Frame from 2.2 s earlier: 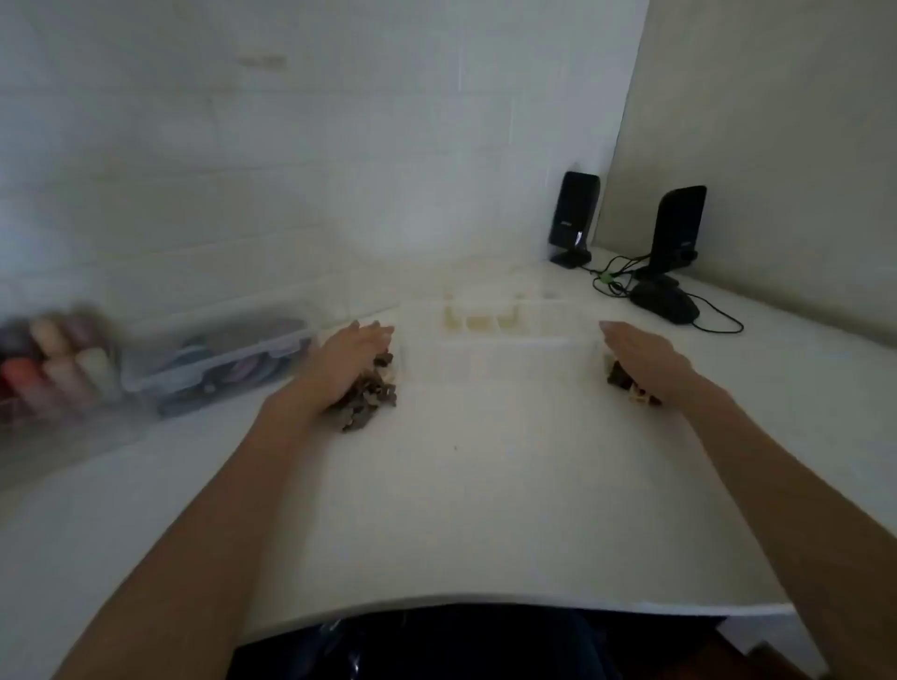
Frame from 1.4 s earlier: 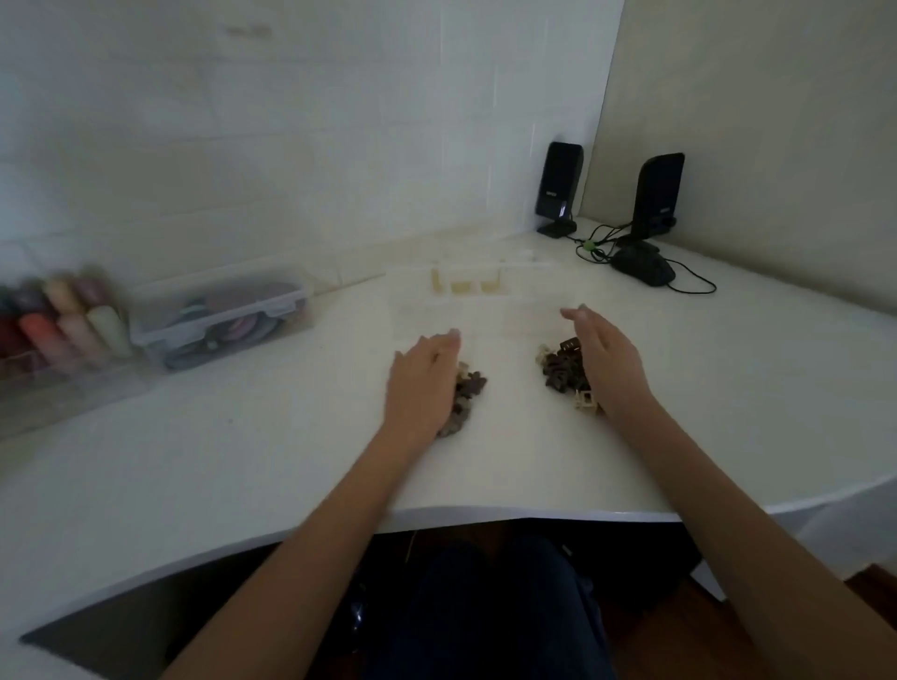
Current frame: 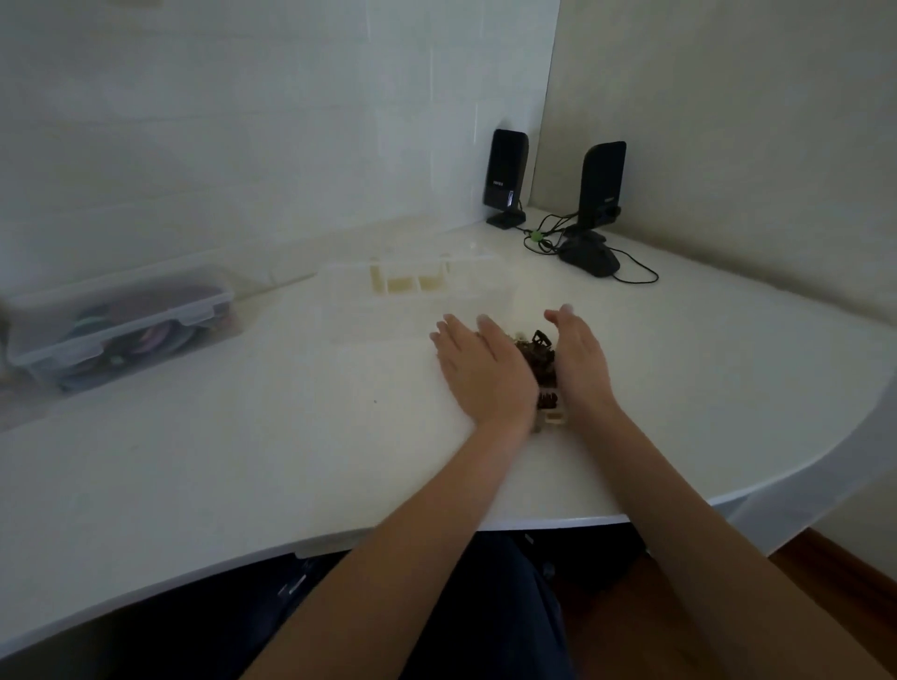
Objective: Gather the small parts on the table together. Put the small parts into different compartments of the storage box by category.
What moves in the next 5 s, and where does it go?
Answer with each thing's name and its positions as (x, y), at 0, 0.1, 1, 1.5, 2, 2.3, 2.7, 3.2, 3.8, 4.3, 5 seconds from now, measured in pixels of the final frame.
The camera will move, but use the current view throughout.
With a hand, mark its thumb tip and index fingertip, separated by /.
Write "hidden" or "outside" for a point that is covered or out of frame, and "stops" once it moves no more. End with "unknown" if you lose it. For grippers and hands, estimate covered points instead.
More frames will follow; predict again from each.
clear compartment box with yellow handle: (416, 297) (416, 297) (423, 295) (347, 278) (350, 273) (355, 273) (363, 273) (357, 272) (356, 271) (370, 267) (373, 268)
pile of mostly taupe hair clips: (524, 379) (367, 360) stops
pile of dark brown and cream hair clips: (544, 372) (543, 369) (428, 317) (386, 348) stops
dark brown flower hair clip: hidden hidden hidden hidden (407, 350) (377, 338) (291, 332) (293, 338) (292, 335) (301, 336) (304, 335)
small taupe hair clip: hidden hidden hidden hidden (372, 352) (372, 352) (372, 352) (372, 352) (365, 325) (331, 304) (333, 327)
left hand: (479, 327)/(451, 317) (430, 316)/(409, 309) (350, 269)/(356, 283) (243, 269)/(263, 281) (242, 270)/(261, 264) (246, 271)/(267, 261) (251, 275)/(273, 263) (251, 272)/(271, 274) (253, 273)/(273, 278) (264, 272)/(287, 280) (270, 273)/(290, 280)
right hand: (570, 306)/(547, 310) (573, 304)/(554, 314) (458, 328)/(492, 315) (439, 312)/(420, 326) (406, 336)/(405, 331) (375, 339)/(373, 333) (307, 329)/(289, 327) (388, 345)/(366, 333) (374, 334)/(378, 325) (359, 319)/(341, 304) (387, 359)/(376, 359)

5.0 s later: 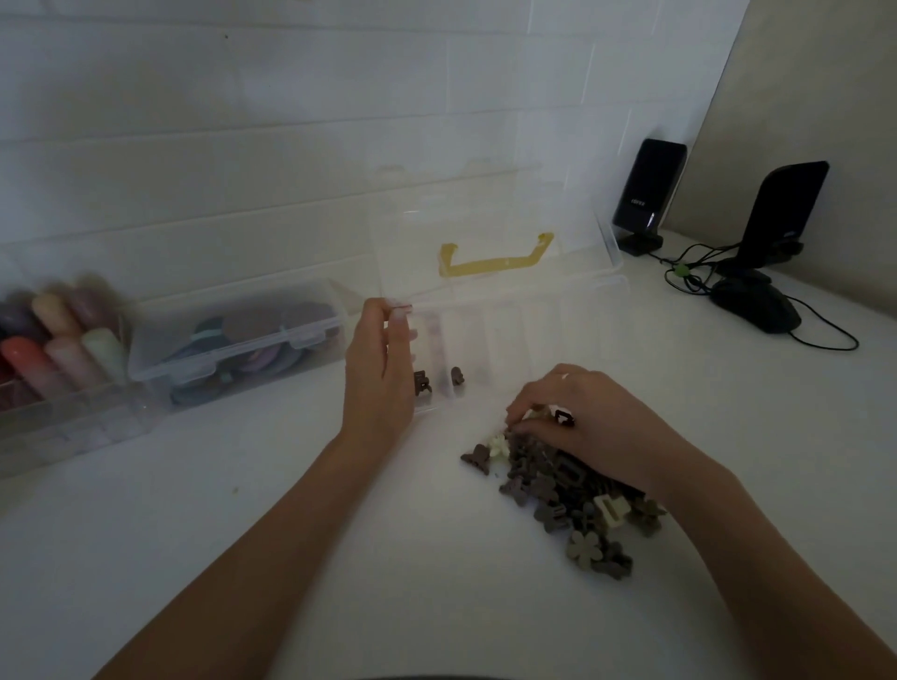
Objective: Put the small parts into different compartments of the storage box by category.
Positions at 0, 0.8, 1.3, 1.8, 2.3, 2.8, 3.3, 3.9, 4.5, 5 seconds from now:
tan hair clip: (519, 426) (510, 392) (468, 352) (454, 366) stops
brown hair clip: (476, 457) (476, 457) (476, 457) (476, 457) (473, 430) (490, 380) (471, 384) stops
cream flower hair clip: (498, 447) (498, 447) (498, 447) (498, 447) (498, 447) (498, 447) (498, 447) (494, 428) (506, 383) (522, 362)
right hand: (514, 423)/(501, 421) (510, 397)/(519, 385) (488, 373)/(470, 350) (477, 450)/(458, 426) (478, 426)/(462, 420) (485, 396)/(500, 397) (501, 398)/(487, 388) (481, 440)/(483, 416) (502, 398)/(530, 385) (521, 374)/(527, 372)

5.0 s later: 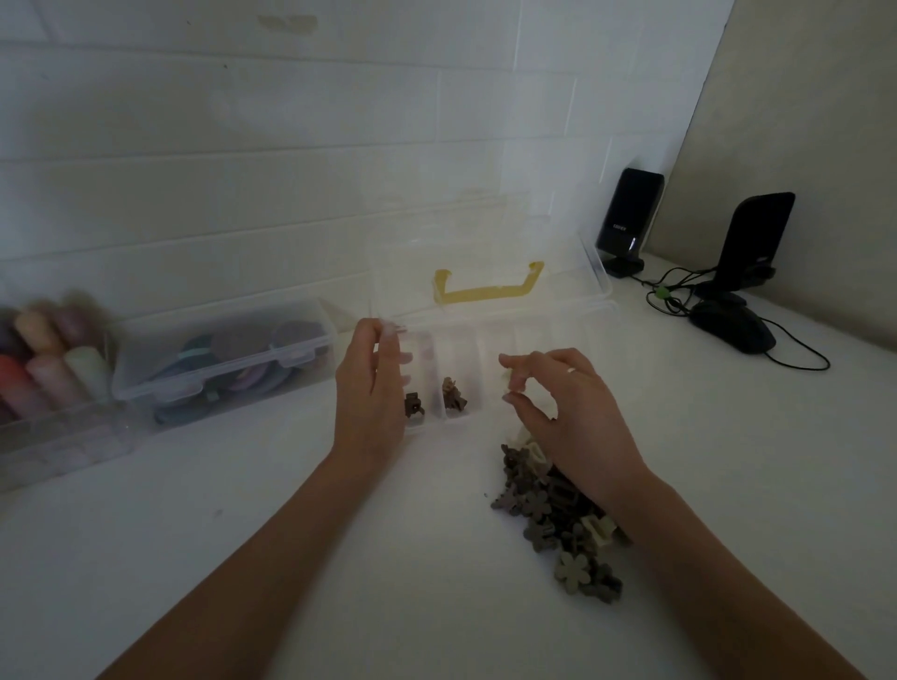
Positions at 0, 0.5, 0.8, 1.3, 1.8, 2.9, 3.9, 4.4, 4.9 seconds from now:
cream flower hair clip: (510, 381) (411, 399) (412, 405) stops
taupe flower hair clip: hidden hidden (512, 456) (512, 456) (508, 431) (413, 374) (410, 383) stops
brown flower hair clip: hidden hidden hidden hidden hidden hidden (512, 463) (512, 433) (462, 399)
right hand: (509, 393)/(515, 391) (418, 406)/(417, 388) (515, 416)/(506, 408) (525, 451)/(492, 421) (512, 448)/(512, 423) (420, 380)/(402, 346) (507, 472)/(490, 458) (501, 449)/(497, 422) (464, 412)/(470, 384)

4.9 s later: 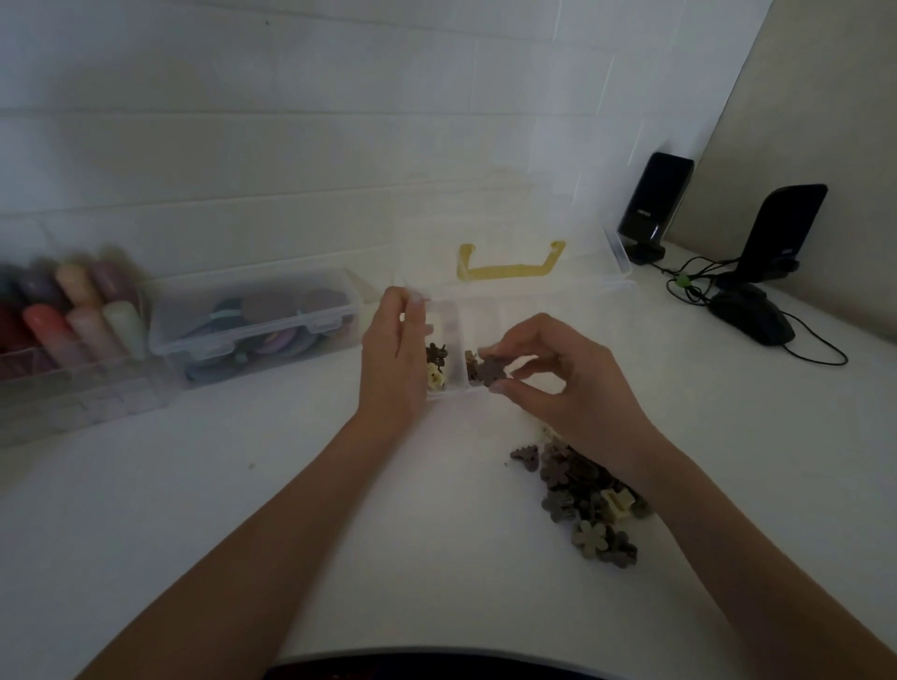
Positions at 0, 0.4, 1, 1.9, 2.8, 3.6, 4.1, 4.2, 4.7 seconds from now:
clear compartment box with yellow handle: (516, 306) (516, 306) (520, 307) (527, 309) (519, 308) (516, 306) (532, 313) stops
brown flower hair clip: (491, 370) (434, 355) (435, 355) (440, 358) (436, 355) hidden hidden hidden hidden
gray-brown hair clip: (526, 456) (526, 456) (526, 451) (485, 364) (472, 347) (469, 345) (480, 351) (480, 351) hidden
cream rectangular hair clip: hidden hidden hidden hidden (532, 405) (526, 384) (523, 370) (521, 377) (520, 378)
right hand: (492, 383)/(500, 356) (453, 365)/(444, 348) (515, 460)/(511, 442) (498, 371)/(488, 343) (545, 403)/(544, 395) (539, 412)/(531, 412) (546, 371)/(517, 353) (552, 377)/(511, 354) (532, 420)/(521, 416)

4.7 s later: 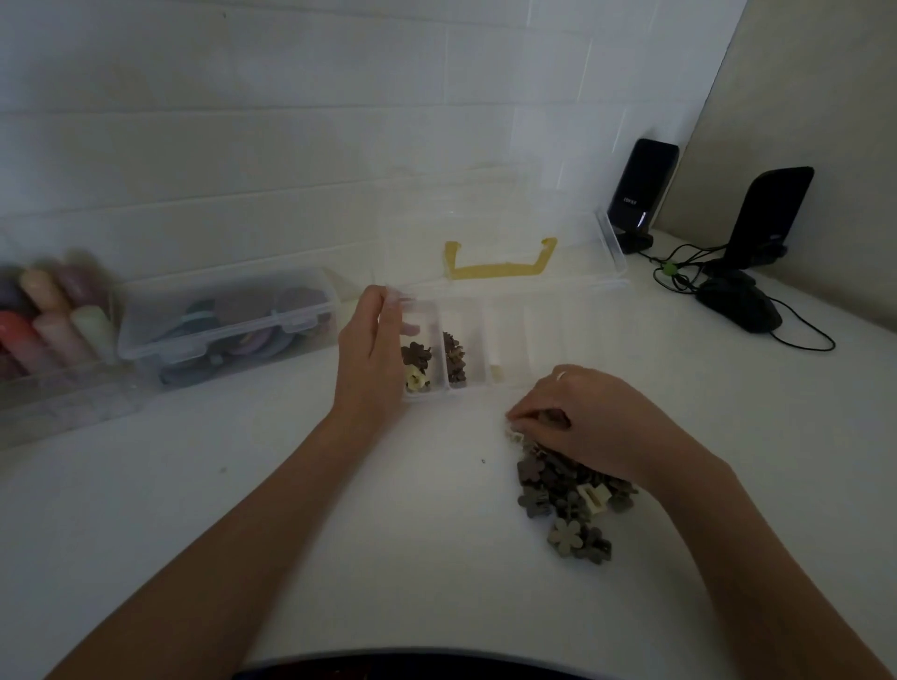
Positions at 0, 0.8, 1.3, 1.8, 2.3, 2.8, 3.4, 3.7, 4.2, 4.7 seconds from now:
clear compartment box with yellow handle: (505, 306) (503, 305) (505, 305) (501, 306) (495, 305) (486, 301) (509, 308) (506, 307) (496, 304) (496, 305)
cream hair clip: (517, 429) (508, 400) (524, 359) (495, 366) (492, 365) (487, 359) (499, 375) (497, 371) hidden hidden
dark brown rectangular hair clip: hidden hidden hidden (552, 402) (547, 396) (557, 402) (544, 347) (533, 373) (525, 365) (525, 365)
dark brown rectangular hair clip: hidden hidden hidden hidden hidden hidden (544, 415) (544, 415) (543, 412) (540, 379)
right hand: (509, 415)/(499, 411) (492, 414)/(490, 391) (516, 376)/(532, 371) (561, 374)/(543, 376) (551, 395)/(539, 382) (543, 407)/(528, 388) (540, 363)/(558, 359) (539, 379)/(551, 379) (526, 410)/(524, 388) (532, 394)/(534, 369)

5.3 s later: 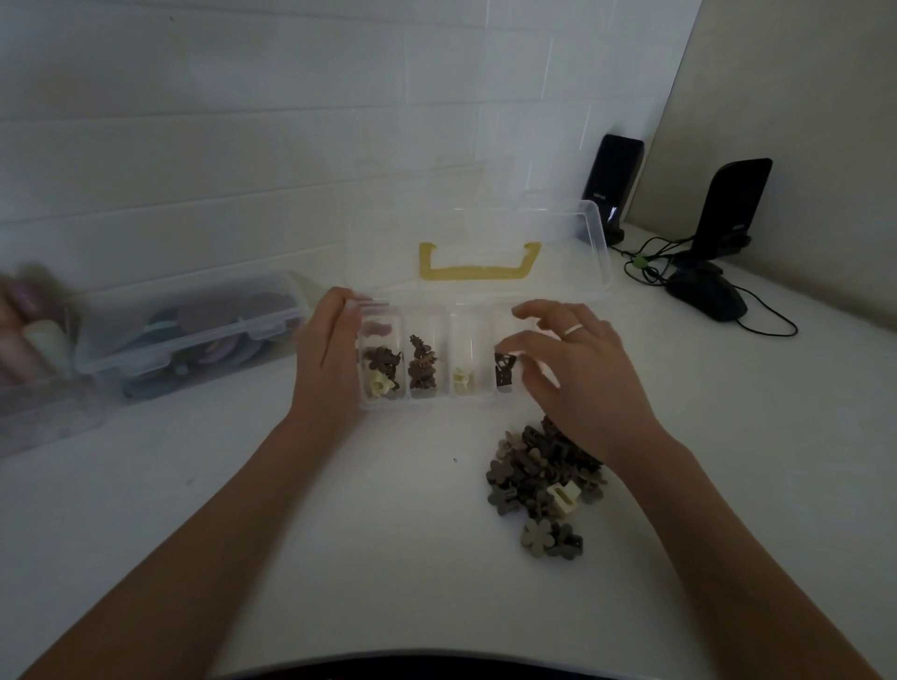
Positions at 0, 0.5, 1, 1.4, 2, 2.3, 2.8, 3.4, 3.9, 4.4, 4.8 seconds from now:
clear compartment box with yellow handle: (478, 307) (477, 307) (477, 308) (467, 305) (468, 305) (474, 308) (506, 319) (498, 319) (476, 311) (477, 310) (512, 321)
cream flower hair clip: (380, 383) (380, 381) (379, 380) (372, 378) (373, 378) (381, 382) (411, 401) (403, 396) (390, 386) (391, 386) (428, 405)
dark brown rectangular hair clip: (505, 360) (501, 341) (503, 354) (494, 349) (494, 350) (501, 349) hidden hidden (510, 357) (511, 355) hidden
beige flower hair clip: hidden (508, 447) (508, 447) (508, 447) (493, 454) (483, 405) (417, 362) (400, 352) (383, 344) (384, 343) (421, 359)
brown flower hair clip: hidden hidden (498, 473) (498, 473) (498, 473) (498, 473) (498, 473) (498, 473) (495, 467) (481, 443) (425, 377)
left hand: (353, 299)/(374, 315) (354, 297)/(374, 312) (352, 298)/(372, 310) (344, 292)/(369, 302) (345, 292)/(367, 305) (355, 293)/(374, 310) (383, 314)/(401, 338) (377, 307)/(394, 329) (361, 301)/(379, 320) (366, 303)/(376, 317) (400, 318)/(409, 340)
right hand: (529, 364)/(507, 354) (558, 382)/(514, 351) (555, 380)/(528, 402) (507, 421)/(483, 413) (488, 443)/(479, 447) (483, 398)/(478, 401) (432, 368)/(426, 358) (481, 379)/(459, 383) (477, 465)/(464, 442) (470, 449)/(465, 441) (463, 377)/(430, 361)

